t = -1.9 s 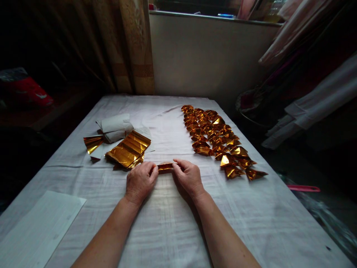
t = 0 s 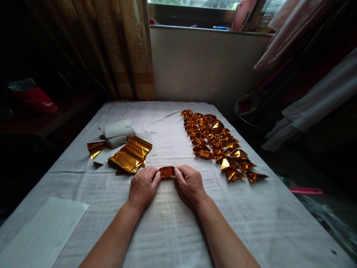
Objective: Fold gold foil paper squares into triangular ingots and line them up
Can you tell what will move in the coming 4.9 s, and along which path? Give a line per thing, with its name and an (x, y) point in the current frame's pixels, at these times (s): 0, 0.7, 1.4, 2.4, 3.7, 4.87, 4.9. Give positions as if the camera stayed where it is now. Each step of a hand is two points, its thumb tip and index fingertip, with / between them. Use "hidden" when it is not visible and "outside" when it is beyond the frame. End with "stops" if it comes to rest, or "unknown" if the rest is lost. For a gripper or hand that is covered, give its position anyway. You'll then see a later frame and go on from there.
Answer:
folded gold foil ingot: (167, 172) (184, 165) (206, 163) stops
gold foil sheet with white back: (131, 154) (131, 154) (131, 154) (132, 153) (145, 153) (162, 159) (163, 161)
left hand: (158, 172)/(157, 178) (163, 174)/(159, 180) (159, 173)/(158, 179) (138, 166)/(135, 163) (136, 162)/(142, 161) (145, 163)/(147, 148) (147, 164)/(151, 151)
right hand: (176, 169)/(172, 173) (196, 163)/(195, 166) (219, 162)/(217, 162) (181, 173)/(179, 175) (177, 171)/(176, 154) (177, 169)/(177, 159) (177, 168)/(179, 158)

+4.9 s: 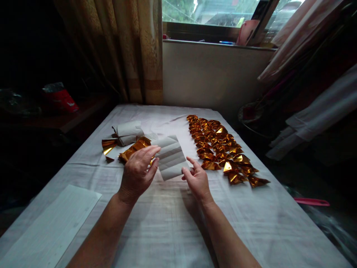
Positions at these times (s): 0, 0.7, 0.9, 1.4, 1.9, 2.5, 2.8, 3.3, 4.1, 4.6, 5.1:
gold foil sheet with white back: (170, 158) (175, 169) (174, 168) (172, 169) (171, 168) (170, 169) stops
left hand: (157, 159)/(161, 148) (173, 181)/(176, 177) (174, 180)/(179, 183) (169, 170)/(170, 157) (175, 186)/(178, 174) (172, 195)/(174, 179) (167, 196)/(170, 180) (166, 196)/(170, 180) (161, 192)/(166, 181) (159, 189)/(162, 182) (161, 185)/(163, 176)
right hand: (183, 167)/(184, 158) (191, 177)/(184, 169) (190, 177)/(182, 173) (182, 167)/(181, 168) (182, 166)/(182, 162) (183, 169)/(181, 166) (175, 173)/(178, 164) (180, 174)/(177, 167) (181, 173)/(176, 169) (180, 179)/(177, 171) (178, 181)/(177, 174)

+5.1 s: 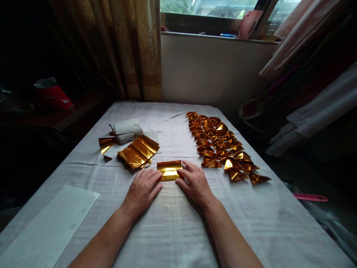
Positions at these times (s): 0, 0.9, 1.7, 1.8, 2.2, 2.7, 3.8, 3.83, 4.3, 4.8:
gold foil sheet with white back: (170, 170) (169, 170) (170, 170) (170, 170) (171, 171) (170, 171) (166, 184) (166, 184) (168, 186) (168, 186)
left hand: (160, 184)/(163, 175) (161, 184)/(165, 178) (171, 190)/(176, 178) (171, 191)/(174, 179) (164, 190)/(167, 180) (163, 188)/(167, 181) (158, 178)/(157, 178) stops
right hand: (178, 179)/(177, 173) (172, 193)/(173, 177) (172, 192)/(175, 175) (172, 192)/(175, 176) (178, 178)/(177, 178) (174, 167)/(176, 166) (176, 182)/(177, 184) (176, 182)/(177, 184) (178, 176)/(177, 182) (177, 175)/(176, 181)

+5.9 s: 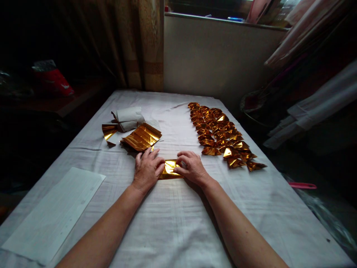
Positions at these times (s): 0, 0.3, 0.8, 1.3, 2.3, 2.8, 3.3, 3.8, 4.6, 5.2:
left hand: (162, 164)/(164, 164) (164, 167)/(164, 164) (166, 170)/(164, 165) (166, 170)/(164, 165) (167, 171)/(164, 165) (172, 174)/(164, 164) (160, 178)/(163, 163) (158, 178)/(163, 163) (174, 179)/(174, 169) (173, 176)/(172, 166)
right hand: (174, 168)/(176, 165) (175, 174)/(178, 165) (177, 177)/(177, 163) (174, 189)/(167, 173) (180, 170)/(179, 161) (178, 171)/(180, 159) (179, 171)/(180, 160) (186, 168)/(182, 159) (191, 170)/(186, 168) (187, 170)/(185, 173)

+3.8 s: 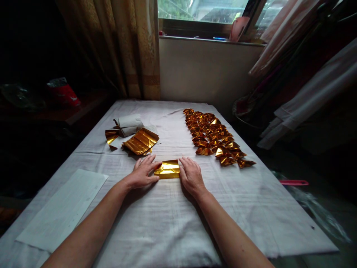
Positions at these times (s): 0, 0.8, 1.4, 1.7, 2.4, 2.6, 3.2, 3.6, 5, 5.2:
gold foil sheet with white back: (167, 169) (173, 168) (172, 167) (173, 166) (173, 159) (171, 161) (166, 163) stops
left hand: (156, 177)/(161, 164) (170, 177)/(170, 168) (170, 175)/(169, 166) (172, 179)/(170, 165) (169, 172)/(170, 165) (169, 172)/(169, 171) (158, 169)/(159, 170) (159, 170)/(158, 172) (172, 178)/(173, 170) (167, 177)/(170, 170)
right hand: (181, 167)/(178, 159) (186, 169)/(181, 167) (182, 168)/(180, 172) (180, 166)/(179, 169) (172, 168)/(171, 168) (171, 170)/(169, 171) (178, 170)/(175, 166) (175, 167)/(175, 169) (176, 164)/(178, 166) (176, 164)/(178, 166)

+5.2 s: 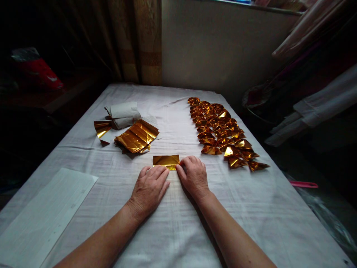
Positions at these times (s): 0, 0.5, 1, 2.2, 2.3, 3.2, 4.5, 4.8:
gold foil sheet with white back: (166, 163) (166, 162) (166, 163) (166, 162) (166, 163) (172, 158) (170, 167) (170, 167)
left hand: (168, 180)/(171, 172) (160, 180)/(163, 172) (158, 180)/(163, 171) (160, 182)/(163, 173) (162, 179)/(164, 170) (170, 169)/(171, 160) (158, 164)/(165, 156) (157, 165)/(164, 158)
right hand: (178, 164)/(180, 166) (180, 165)/(178, 163) (163, 189)/(161, 169) (175, 184)/(172, 168) (178, 176)/(173, 165) (182, 156)/(180, 157) (181, 161)/(184, 140) (183, 162)/(176, 161)

